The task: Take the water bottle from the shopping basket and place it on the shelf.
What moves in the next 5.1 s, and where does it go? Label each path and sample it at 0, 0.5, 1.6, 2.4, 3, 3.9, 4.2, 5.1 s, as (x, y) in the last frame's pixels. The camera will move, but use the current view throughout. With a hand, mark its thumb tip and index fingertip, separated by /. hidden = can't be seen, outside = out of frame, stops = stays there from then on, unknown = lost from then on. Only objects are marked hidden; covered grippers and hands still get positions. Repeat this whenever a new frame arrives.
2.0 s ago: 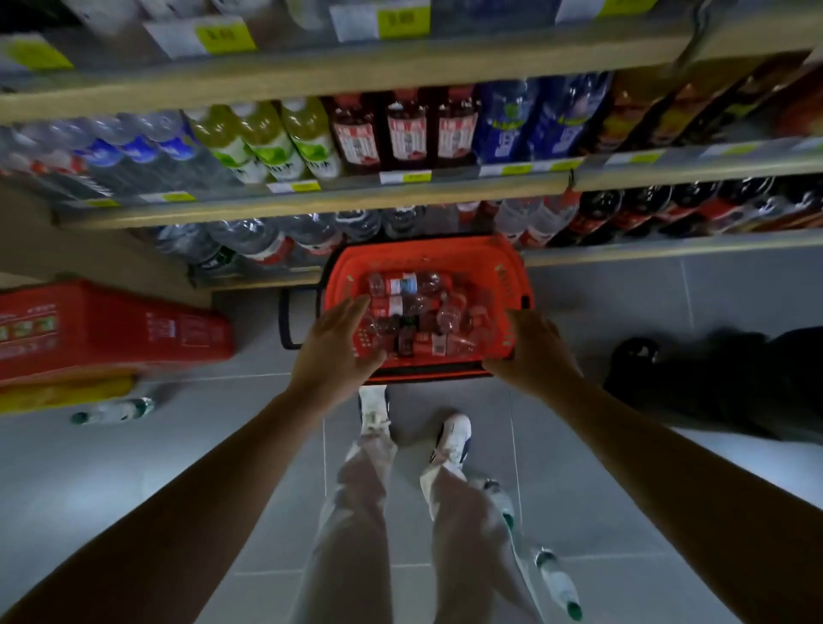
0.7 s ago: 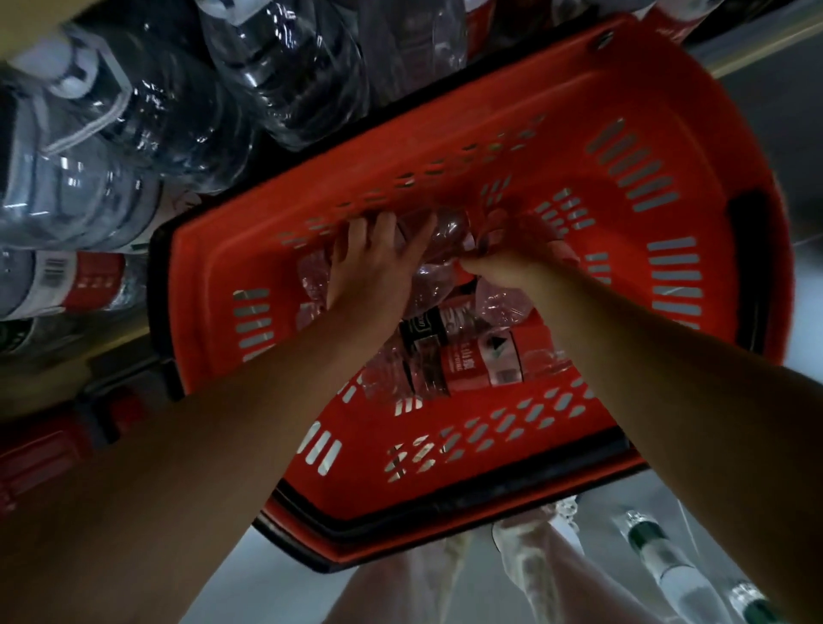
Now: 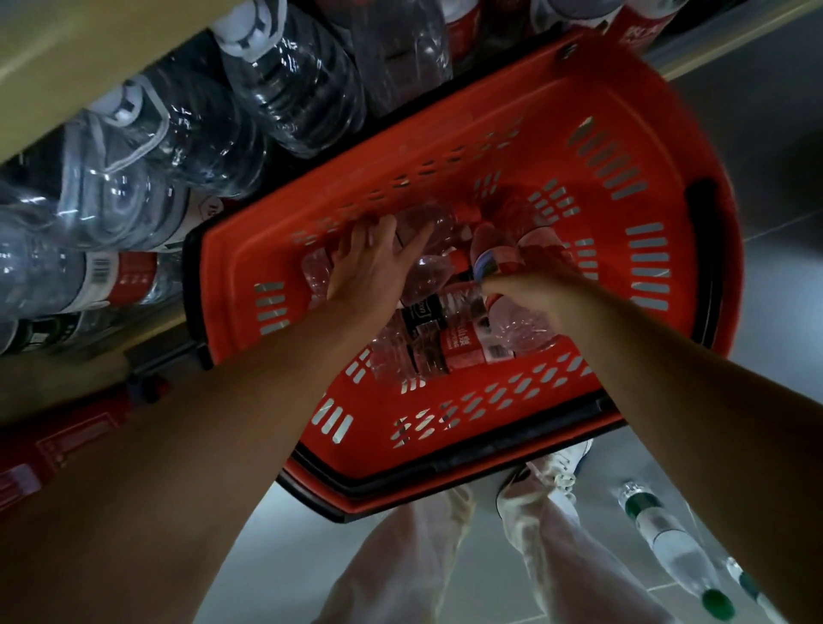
red-capped clear water bottle: (386, 248) (385, 247) (321, 404) hidden hidden hidden hidden hidden
red-capped clear water bottle: (507, 286) (511, 280) (479, 371) hidden hidden hidden hidden hidden
left hand: (377, 278)/(418, 215) (368, 274)/(404, 207) (373, 409)/(291, 291) unknown
right hand: (490, 285)/(509, 264) (484, 276)/(515, 249) (471, 426)/(489, 245) unknown

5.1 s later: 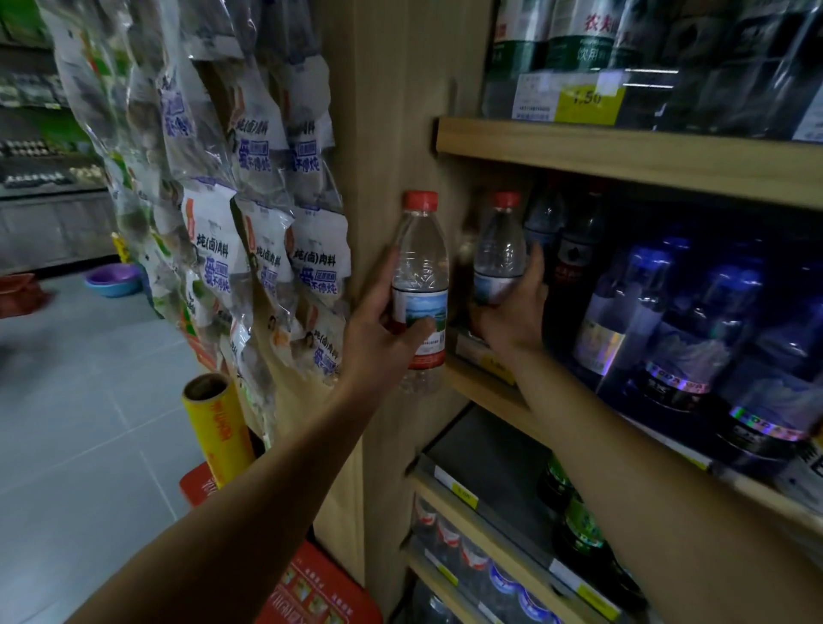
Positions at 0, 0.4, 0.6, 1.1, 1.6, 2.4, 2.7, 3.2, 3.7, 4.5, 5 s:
red-capped clear water bottle: (419, 295) (432, 294) (428, 290) (433, 286) (436, 281) (465, 293) (491, 281) (494, 271) (504, 267) (481, 259) (485, 261)
red-capped clear water bottle: (499, 273) (509, 276) (506, 275) (501, 261) (498, 251) (516, 242) stops
left hand: (425, 323)/(393, 257) (441, 325)/(412, 252) (436, 324)/(407, 252) (440, 317)/(413, 245) (441, 314)/(415, 243) (467, 324)/(442, 253) (487, 337)/(456, 252) (469, 345)/(458, 264) (474, 348)/(473, 273) (464, 329)/(470, 268) (450, 338)/(445, 271)
right hand: (467, 302)/(535, 242) (476, 307)/(549, 241) (484, 309)/(519, 227) (505, 288)/(514, 215) (480, 279)/(508, 212) (457, 298)/(485, 227) (473, 302)/(520, 213) (480, 293)/(513, 222) (482, 292)/(534, 225) (465, 295)/(500, 223) (458, 306)/(501, 234)

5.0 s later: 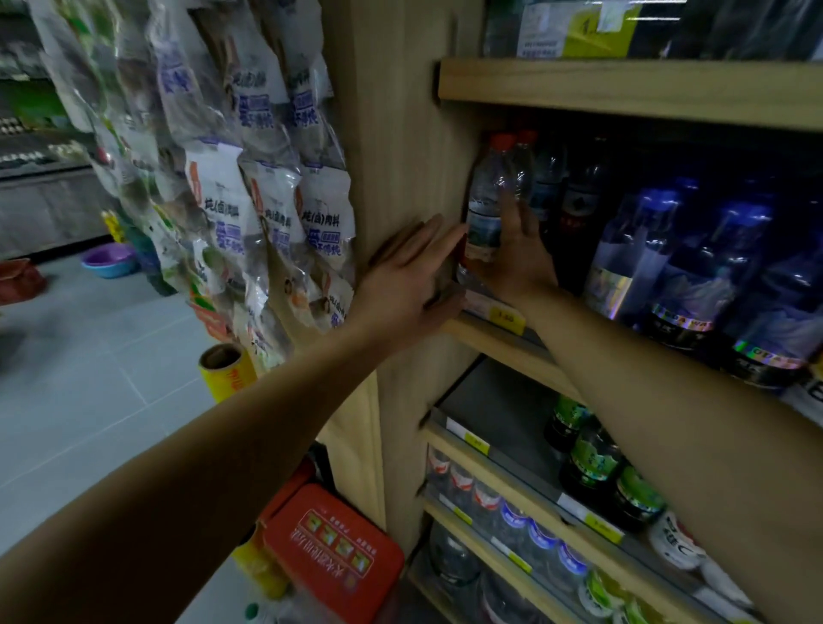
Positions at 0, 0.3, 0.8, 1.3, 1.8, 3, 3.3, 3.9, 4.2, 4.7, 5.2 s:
left hand: (461, 290)/(453, 224) (433, 376)/(429, 299) outside/(469, 610) outside outside outside outside outside outside outside outside
right hand: (465, 261)/(506, 184) (452, 355)/(486, 287) outside outside outside outside outside outside outside outside outside

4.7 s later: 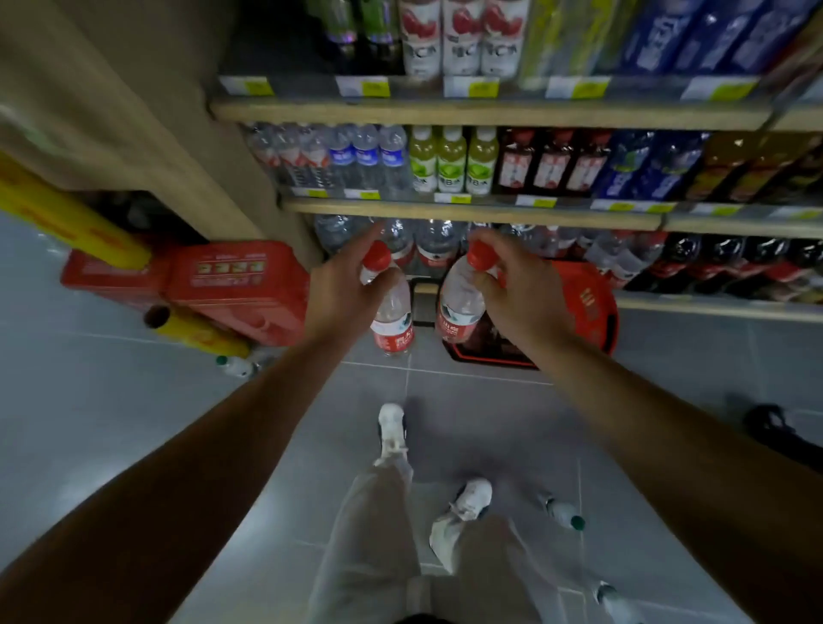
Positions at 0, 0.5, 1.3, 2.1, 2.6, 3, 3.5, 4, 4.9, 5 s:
red-capped clear water bottle: (388, 302) (112, 178) outside outside outside outside outside outside outside outside
red-capped clear water bottle: (463, 295) (291, 174) outside outside outside outside outside outside outside outside
left hand: (397, 270)/(379, 218) (116, 108)/(53, 20) outside outside outside outside outside outside outside outside
right hand: (467, 269)/(471, 235) (254, 104)/(234, 40) outside outside outside outside outside outside outside outside

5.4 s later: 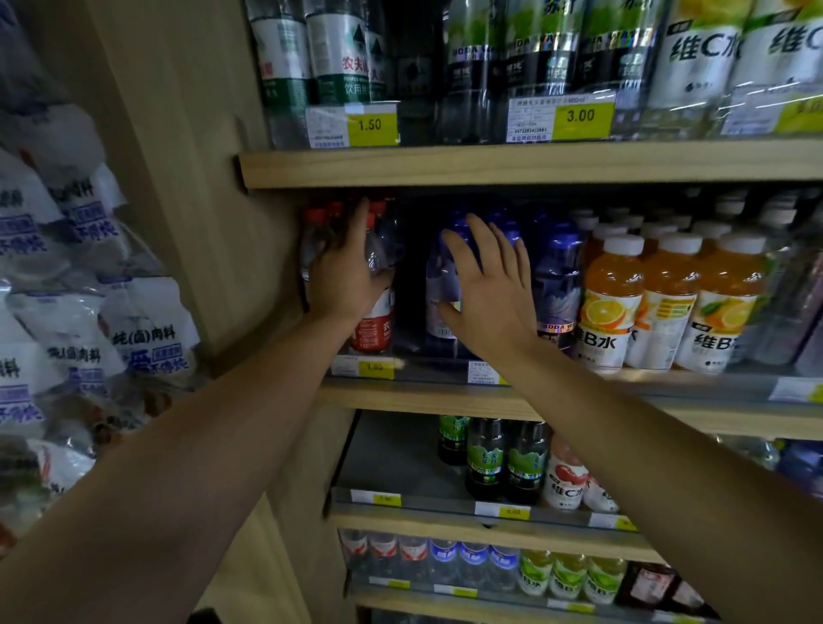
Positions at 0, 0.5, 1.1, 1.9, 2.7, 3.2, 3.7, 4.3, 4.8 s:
left hand: (393, 276)/(360, 203) (380, 341)/(371, 256) (374, 320)/(374, 246) (495, 582)/(453, 498) outside outside outside outside outside
right hand: (443, 298)/(453, 232) (435, 303)/(433, 235) (443, 312)/(437, 248) (530, 589)/(532, 497) outside outside outside outside outside

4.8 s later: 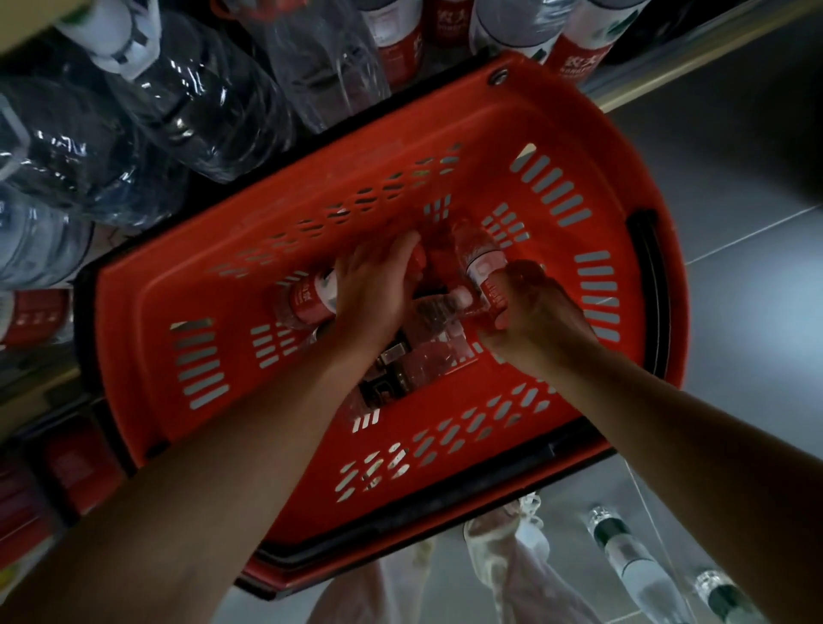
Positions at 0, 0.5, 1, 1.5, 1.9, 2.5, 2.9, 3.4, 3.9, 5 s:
red-capped clear water bottle: (339, 288) (360, 291) (261, 363) hidden hidden hidden hidden hidden hidden hidden
red-capped clear water bottle: (487, 272) (485, 271) (458, 291) hidden hidden hidden hidden hidden hidden hidden
left hand: (410, 270)/(413, 232) (379, 286)/(378, 237) (235, 331)/(213, 268) unknown
right hand: (471, 330)/(488, 268) (485, 286)/(481, 252) (436, 374)/(485, 209) unknown

